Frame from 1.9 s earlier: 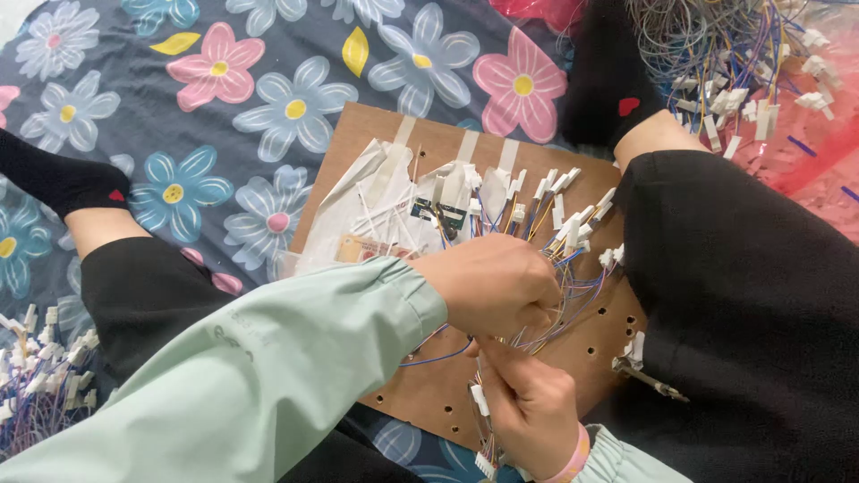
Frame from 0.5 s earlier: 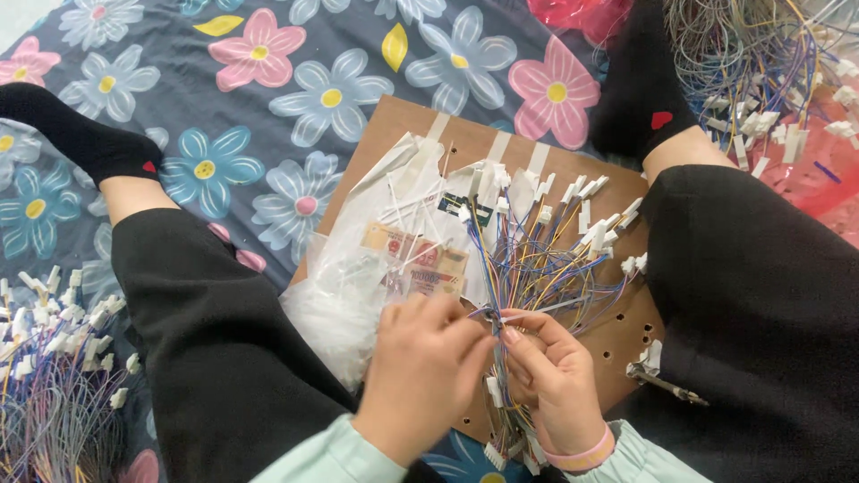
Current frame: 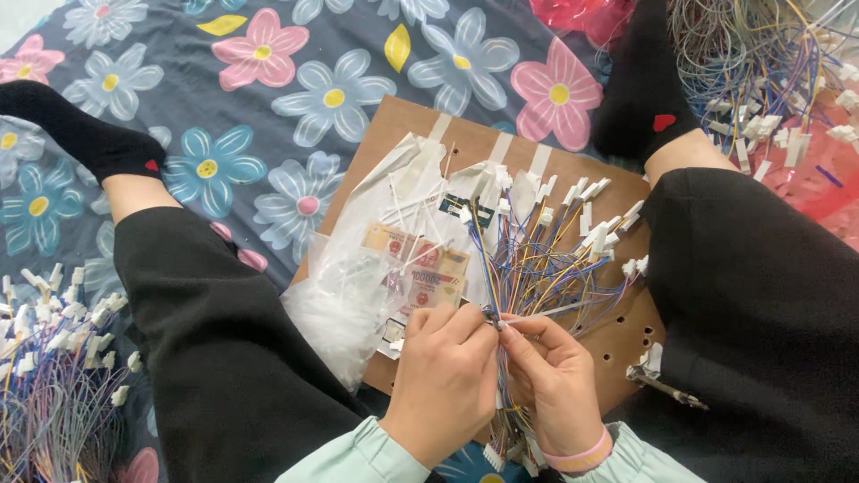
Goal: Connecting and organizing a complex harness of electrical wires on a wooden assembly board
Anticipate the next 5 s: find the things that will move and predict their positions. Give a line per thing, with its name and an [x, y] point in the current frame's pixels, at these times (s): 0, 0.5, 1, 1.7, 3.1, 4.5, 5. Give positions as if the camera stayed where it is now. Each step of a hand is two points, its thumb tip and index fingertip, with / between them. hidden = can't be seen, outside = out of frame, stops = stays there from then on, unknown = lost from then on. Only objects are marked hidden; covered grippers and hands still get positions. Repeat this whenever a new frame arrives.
multicolored wire harness with white connectors: [525, 288] [523, 290] [524, 289] [530, 289] [556, 279] stops
left hand: [497, 348]/[500, 344] [492, 349]/[494, 347] [415, 368]/[417, 341] [443, 378]/[442, 347] [538, 340]/[536, 329] [542, 344]/[553, 347] [542, 346]/[553, 349]
right hand: [507, 340]/[501, 322] [504, 332]/[497, 323] [512, 330]/[500, 312] [530, 309]/[505, 313] [542, 301]/[502, 299] [543, 302]/[497, 308] [544, 303]/[500, 311]

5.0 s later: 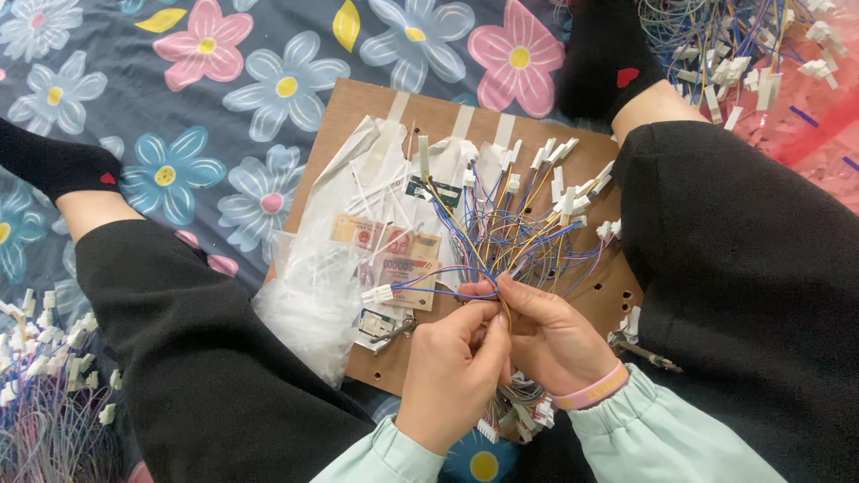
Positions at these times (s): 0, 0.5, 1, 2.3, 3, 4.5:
left hand: [503, 327]/[516, 329] [506, 327]/[503, 334] [501, 333]/[502, 336] [490, 344]/[491, 341] [498, 325]/[499, 325] [505, 325]/[515, 334]

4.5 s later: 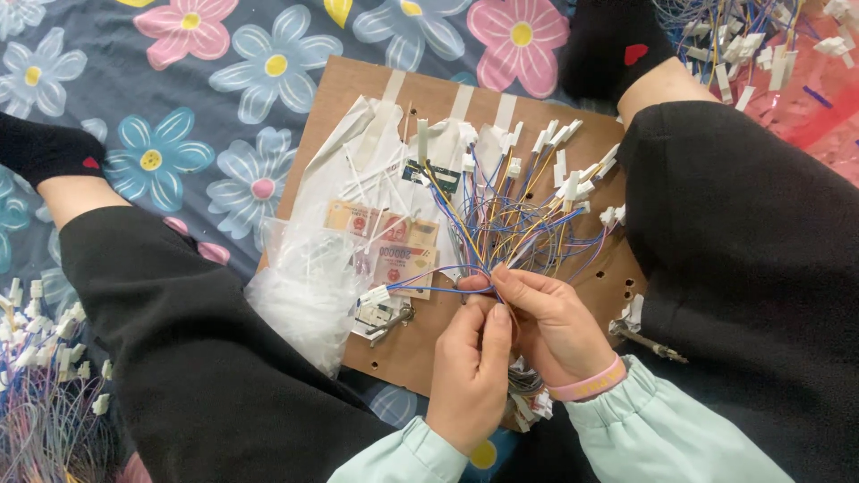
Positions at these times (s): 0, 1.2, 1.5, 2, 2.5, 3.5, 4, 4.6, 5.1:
multicolored wire harness with white connectors: [510, 248] [510, 251] [510, 253] [512, 252] [507, 251] [503, 231] [508, 230] [510, 236] [511, 236]
left hand: [504, 315]/[515, 323] [503, 322]/[509, 325] [502, 325]/[507, 323] [504, 324]/[507, 325] [417, 309]/[415, 271] [428, 210]/[432, 182] [488, 296]/[481, 294] [493, 303]/[486, 314] [491, 310]/[479, 324]
right hand: [502, 275]/[469, 287] [504, 276]/[473, 284] [504, 276]/[474, 282] [505, 277]/[476, 281] [509, 268]/[487, 276] [513, 258]/[484, 265] [510, 261]/[480, 255] [497, 273]/[472, 270] [499, 272]/[478, 268]

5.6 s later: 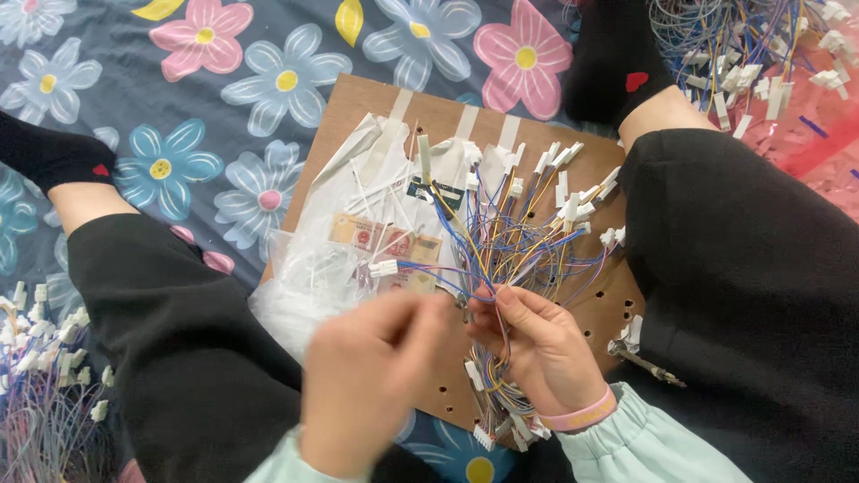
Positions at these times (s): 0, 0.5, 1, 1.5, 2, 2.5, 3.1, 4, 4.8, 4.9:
multicolored wire harness with white connectors: [513, 268] [506, 270] [505, 270] [512, 269] [509, 269] [510, 281] [500, 297] [505, 311] [505, 303] [502, 312]
left hand: [437, 309]/[434, 316] [438, 216]/[446, 226] [438, 217]/[447, 224] [468, 284]/[481, 273] [437, 236]/[450, 243] [351, 354]/[354, 342] [278, 394]/[265, 360] [386, 415]/[395, 381] [444, 232]/[437, 224] [423, 233]/[414, 218]
right hand: [510, 296]/[489, 295] [497, 302]/[476, 306] [487, 309]/[477, 312] [490, 302]/[481, 307] [483, 311]/[472, 319] [473, 351]/[450, 324] [499, 359]/[482, 348] [508, 308]/[485, 258] [550, 303]/[531, 277] [509, 281]/[491, 239]

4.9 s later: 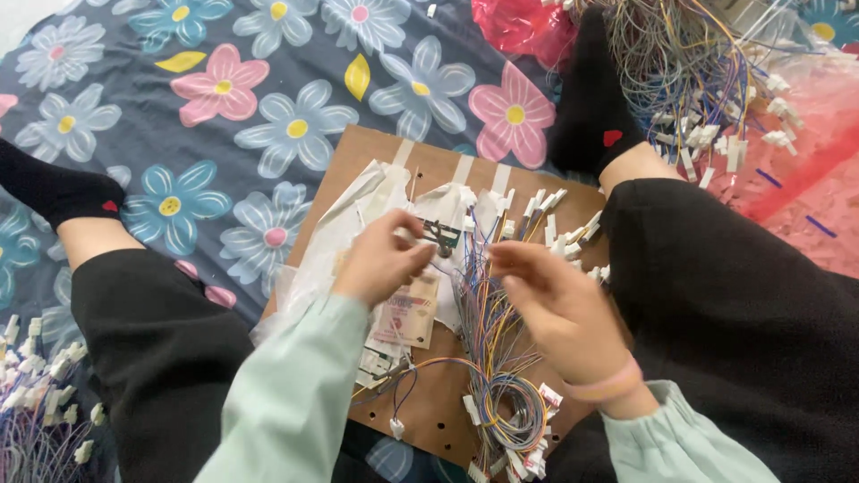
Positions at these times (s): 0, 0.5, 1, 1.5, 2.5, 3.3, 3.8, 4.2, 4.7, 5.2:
multicolored wire harness with white connectors: [499, 319] [498, 336] [497, 316] [488, 306] [492, 302] [500, 305] [503, 294] [505, 315] [506, 308] [504, 324]
left hand: [429, 253]/[421, 240] [437, 315]/[425, 275] [390, 339]/[392, 329] [372, 381]/[381, 366] [368, 395]/[381, 366] [379, 389]/[405, 340] [571, 242]/[558, 235] [554, 211]/[536, 212] [544, 204]/[533, 203] [524, 209]/[507, 207]
right hand: [507, 288]/[492, 253] [484, 300]/[467, 293] [470, 330]/[484, 313] [475, 363]/[483, 355] [472, 354]/[492, 370] [482, 334]/[489, 342] [484, 347]/[502, 354] [543, 288]/[541, 289] [556, 295]/[551, 268] [492, 272]/[480, 263]

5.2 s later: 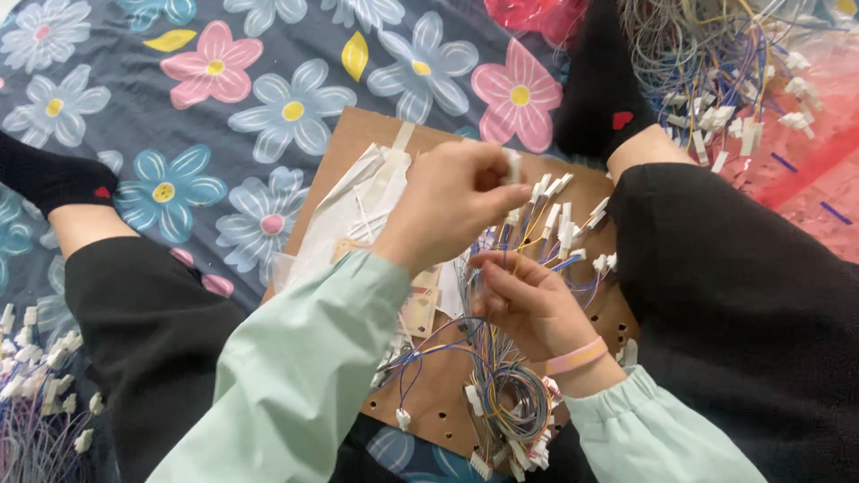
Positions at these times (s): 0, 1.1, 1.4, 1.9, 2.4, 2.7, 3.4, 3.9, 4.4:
multicolored wire harness with white connectors: [505, 319] [501, 301] [504, 285] [499, 288] [503, 285] [508, 284] [510, 284] [496, 289] [493, 291]
left hand: [526, 198]/[507, 195] [438, 191]/[416, 207] [415, 224]/[403, 206] [439, 352]/[441, 345] [442, 327]/[445, 314] [460, 310]/[476, 294] [450, 313]/[457, 293] [426, 321]/[418, 328] [432, 317]/[425, 325]
right hand: [492, 264]/[478, 255] [463, 279]/[453, 288] [474, 299]/[459, 306] [473, 310]/[465, 324] [475, 317]/[466, 326] [477, 323]/[464, 323] [475, 327]/[463, 329] [475, 326]/[463, 323] [469, 328]/[458, 330]

